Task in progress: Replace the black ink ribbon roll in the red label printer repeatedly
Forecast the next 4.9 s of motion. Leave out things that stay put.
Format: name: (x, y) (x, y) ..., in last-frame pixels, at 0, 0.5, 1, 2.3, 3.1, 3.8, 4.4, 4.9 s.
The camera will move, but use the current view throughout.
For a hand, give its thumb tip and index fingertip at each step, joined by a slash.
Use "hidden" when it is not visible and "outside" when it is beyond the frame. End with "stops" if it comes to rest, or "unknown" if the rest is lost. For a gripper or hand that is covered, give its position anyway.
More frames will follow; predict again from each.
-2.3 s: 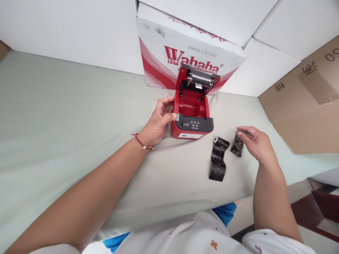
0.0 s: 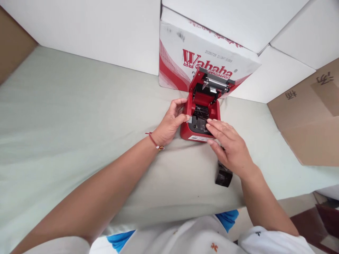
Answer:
black ink ribbon roll: (200, 119) (204, 117) (206, 126) (206, 126) (206, 126) (206, 126) (207, 119) (239, 121)
left hand: (192, 116)/(187, 102) (202, 140)/(205, 126) (201, 138)/(211, 137) (189, 119)/(198, 106) (191, 116)/(193, 105) (190, 114)/(185, 97) (188, 118)/(187, 104) (189, 119)/(186, 104)
right hand: (210, 139)/(203, 127) (211, 146)/(207, 130) (233, 85)/(230, 67) (220, 119)/(206, 117) (213, 136)/(205, 130) (212, 135)/(204, 131) (203, 114)/(199, 110) (244, 120)/(241, 115)

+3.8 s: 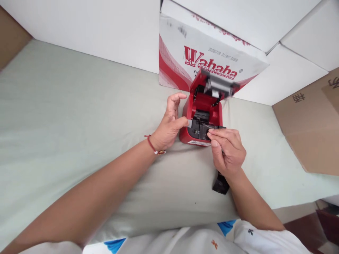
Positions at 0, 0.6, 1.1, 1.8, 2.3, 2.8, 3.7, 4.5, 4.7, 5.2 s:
black ink ribbon roll: (221, 183) (221, 183) (221, 183) (225, 166) (211, 124) (202, 121) (202, 120) (206, 130) stops
black ink ribbon roll: (202, 122) (208, 122) (242, 126) (253, 159) stops
left hand: (190, 116)/(186, 99) (188, 120)/(187, 105) (189, 122)/(187, 105) (190, 121)/(186, 105) (191, 121)/(187, 105) (190, 121)/(187, 105) (198, 143)/(210, 140) (198, 142)/(205, 134) (192, 132)/(199, 111) (187, 121)/(197, 114)
right hand: (213, 140)/(204, 136) (204, 116)/(201, 111) (248, 126)/(245, 119) (230, 152)/(226, 147) (213, 116)/(209, 108) (208, 111)/(203, 103) (213, 145)/(209, 130) (221, 124)/(210, 117) stops

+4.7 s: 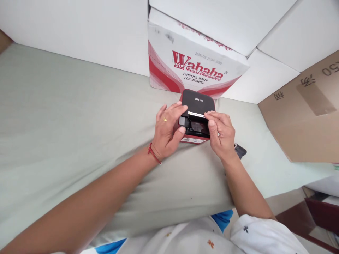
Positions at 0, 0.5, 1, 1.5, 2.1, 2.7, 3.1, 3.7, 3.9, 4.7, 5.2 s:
black ink ribbon roll: (198, 127) (198, 127) (198, 127) (198, 127) (195, 115) (234, 139) (213, 168) stops
black ink ribbon roll: (240, 151) (240, 151) (240, 151) (240, 151) (240, 151) (240, 151) (235, 159) (250, 146) (214, 124) (193, 117) (194, 117)
left hand: (184, 129)/(189, 110) (179, 120)/(187, 112) (185, 115)/(174, 94) (183, 120)/(177, 106) (182, 119)/(179, 106) (181, 119)/(178, 106) (181, 119)/(178, 106) (181, 118)/(178, 106) (182, 118)/(179, 107) (182, 118)/(179, 107) (194, 141)/(201, 133)
right hand: (211, 121)/(201, 115) (211, 123)/(201, 116) (207, 136)/(198, 133) (210, 117)/(204, 127) (197, 114)/(195, 110) (234, 130)/(232, 125) (239, 148)/(239, 147) (252, 148)/(248, 138) (219, 122)/(216, 113) (200, 122)/(193, 118) (204, 146)/(198, 133)

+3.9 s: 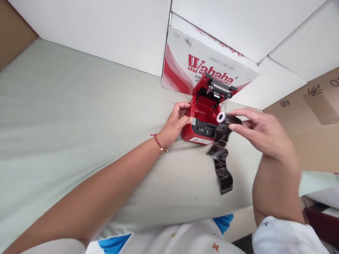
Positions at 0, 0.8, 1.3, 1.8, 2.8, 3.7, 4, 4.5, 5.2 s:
black ink ribbon roll: (225, 127) (204, 119) (205, 119) (208, 128) (208, 128) (208, 128) (208, 128) (208, 128) (233, 122)
left hand: (192, 119)/(189, 108) (192, 119)/(189, 108) (204, 142)/(211, 135) (202, 142)/(211, 139) (192, 121)/(201, 113) (195, 116)/(188, 96) (195, 117)/(187, 97) (192, 122)/(190, 106) (192, 122)/(190, 106)
right hand: (230, 126)/(226, 117) (211, 124)/(204, 120) (212, 148)/(209, 134) (233, 85)/(224, 77) (224, 120)/(211, 120) (217, 144)/(208, 137) (217, 144)/(209, 138) (214, 114)/(208, 117) (239, 126)/(238, 116)

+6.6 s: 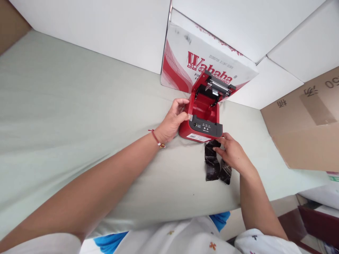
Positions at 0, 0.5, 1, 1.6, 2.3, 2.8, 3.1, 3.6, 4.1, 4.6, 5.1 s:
black ink ribbon roll: (212, 157) (216, 151) (207, 119) (200, 117) (204, 129) stops
left hand: (190, 117)/(187, 104) (191, 117)/(187, 104) (191, 117)/(188, 104) (191, 117)/(188, 104) (199, 132)/(200, 113) (201, 132)/(199, 107) (201, 132)/(203, 114) (199, 132)/(200, 111) (187, 111)/(184, 97) (187, 109)/(187, 104) (184, 103)/(184, 105)
right hand: (215, 147)/(209, 139) (223, 145)/(216, 136) (206, 112)/(202, 106) (211, 126)/(205, 121) (220, 124)/(220, 107) (230, 98)/(216, 98) (222, 122)/(211, 117) (218, 122)/(209, 119) (208, 141)/(206, 127) (201, 137)/(202, 119) (203, 140)/(202, 127)

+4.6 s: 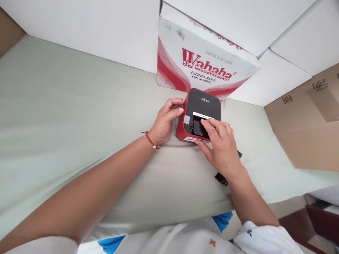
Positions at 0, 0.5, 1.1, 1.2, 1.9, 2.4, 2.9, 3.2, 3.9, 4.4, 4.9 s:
red label printer: (201, 116) (202, 119) (198, 122) (200, 123) (206, 150) (204, 147) (202, 146) (202, 144) stops
black ink ribbon roll: (199, 127) (199, 127) (199, 127) (199, 127) (199, 127) (199, 127) (199, 127) (199, 127) (203, 143) (247, 172) (247, 185)
black ink ribbon roll: (222, 178) (222, 178) (222, 178) (222, 178) (222, 178) (222, 178) (222, 178) (222, 178) (222, 178) (222, 178) (229, 165)
left hand: (183, 110)/(183, 104) (180, 103)/(180, 105) (174, 109)/(173, 106) (173, 116)/(174, 110) (164, 165)/(166, 141) (188, 157)/(186, 117) (189, 154)/(177, 114) (190, 155)/(182, 117) (190, 155)/(184, 119) stops
right hand: (198, 139)/(198, 120) (201, 141)/(199, 128) (202, 142)/(197, 129) (202, 143)/(197, 130) (208, 176)/(202, 163) (209, 184)/(203, 177) (210, 182)/(203, 178) (220, 154)/(214, 155) (206, 143)/(202, 137) (250, 160)/(250, 156) (235, 158)/(232, 150)

